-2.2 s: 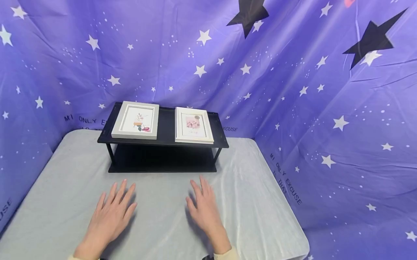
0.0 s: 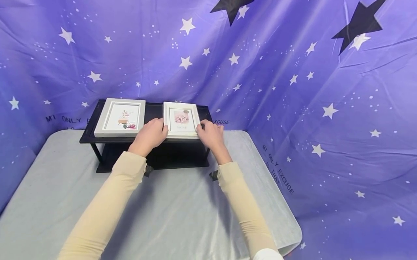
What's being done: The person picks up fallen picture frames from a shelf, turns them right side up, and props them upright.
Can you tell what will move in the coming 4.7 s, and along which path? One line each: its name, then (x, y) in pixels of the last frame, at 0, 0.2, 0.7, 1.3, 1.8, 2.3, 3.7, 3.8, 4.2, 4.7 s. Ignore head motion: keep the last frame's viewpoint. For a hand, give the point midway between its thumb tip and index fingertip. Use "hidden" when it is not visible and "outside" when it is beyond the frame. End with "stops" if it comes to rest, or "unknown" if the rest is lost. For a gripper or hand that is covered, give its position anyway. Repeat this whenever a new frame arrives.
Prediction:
white picture frame with pink flower photo: (181, 119) (181, 119) (182, 119) (182, 118) (184, 115) (186, 112) (188, 108) stops

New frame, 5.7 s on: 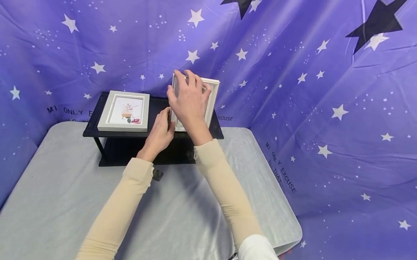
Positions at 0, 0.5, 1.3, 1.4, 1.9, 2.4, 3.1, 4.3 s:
left hand: (174, 115) (174, 114) (177, 119) (177, 119) (178, 120) (180, 121) (186, 122) (190, 122)
right hand: (175, 77) (175, 79) (177, 82) (177, 83) (179, 85) (182, 87) (190, 88) (199, 90)

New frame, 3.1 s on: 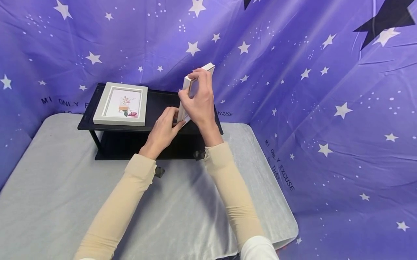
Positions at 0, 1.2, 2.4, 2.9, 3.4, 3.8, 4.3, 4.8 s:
left hand: (185, 117) (189, 117) (196, 118) (193, 115) (192, 116) (187, 114) (181, 111) (173, 107)
right hand: (189, 82) (199, 84) (207, 83) (205, 82) (208, 83) (208, 83) (208, 84) (202, 82)

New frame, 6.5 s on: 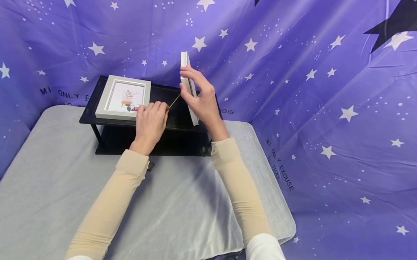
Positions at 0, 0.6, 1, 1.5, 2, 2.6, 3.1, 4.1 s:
left hand: (169, 108) (169, 105) (175, 102) (195, 109) (195, 108) (190, 104) (190, 104) (183, 93)
right hand: (183, 78) (183, 76) (211, 65) (204, 68) (198, 73) (200, 76) (204, 77) (211, 86)

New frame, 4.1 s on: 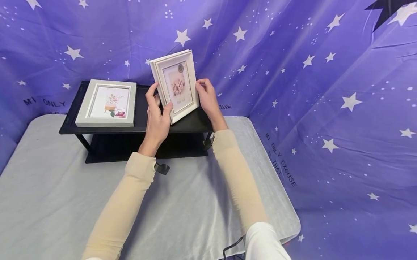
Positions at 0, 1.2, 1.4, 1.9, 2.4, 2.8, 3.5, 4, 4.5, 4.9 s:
white picture frame with pink flower photo: (176, 86) (184, 86) stops
left hand: (167, 93) (162, 77) (162, 77) (162, 82) (147, 76) (112, 70) (63, 84) (72, 102) (76, 108) (77, 107)
right hand: (199, 83) (205, 96) (206, 96) (208, 97) (212, 86) (191, 76) (139, 87) (136, 100) (135, 107) (133, 107)

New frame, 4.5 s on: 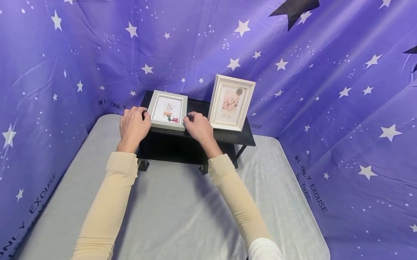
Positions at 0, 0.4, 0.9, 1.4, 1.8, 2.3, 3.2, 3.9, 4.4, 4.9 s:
pale gray picture frame with plant print: (167, 110) (167, 110) (167, 110) (167, 109) (168, 108) (168, 105) (169, 99) stops

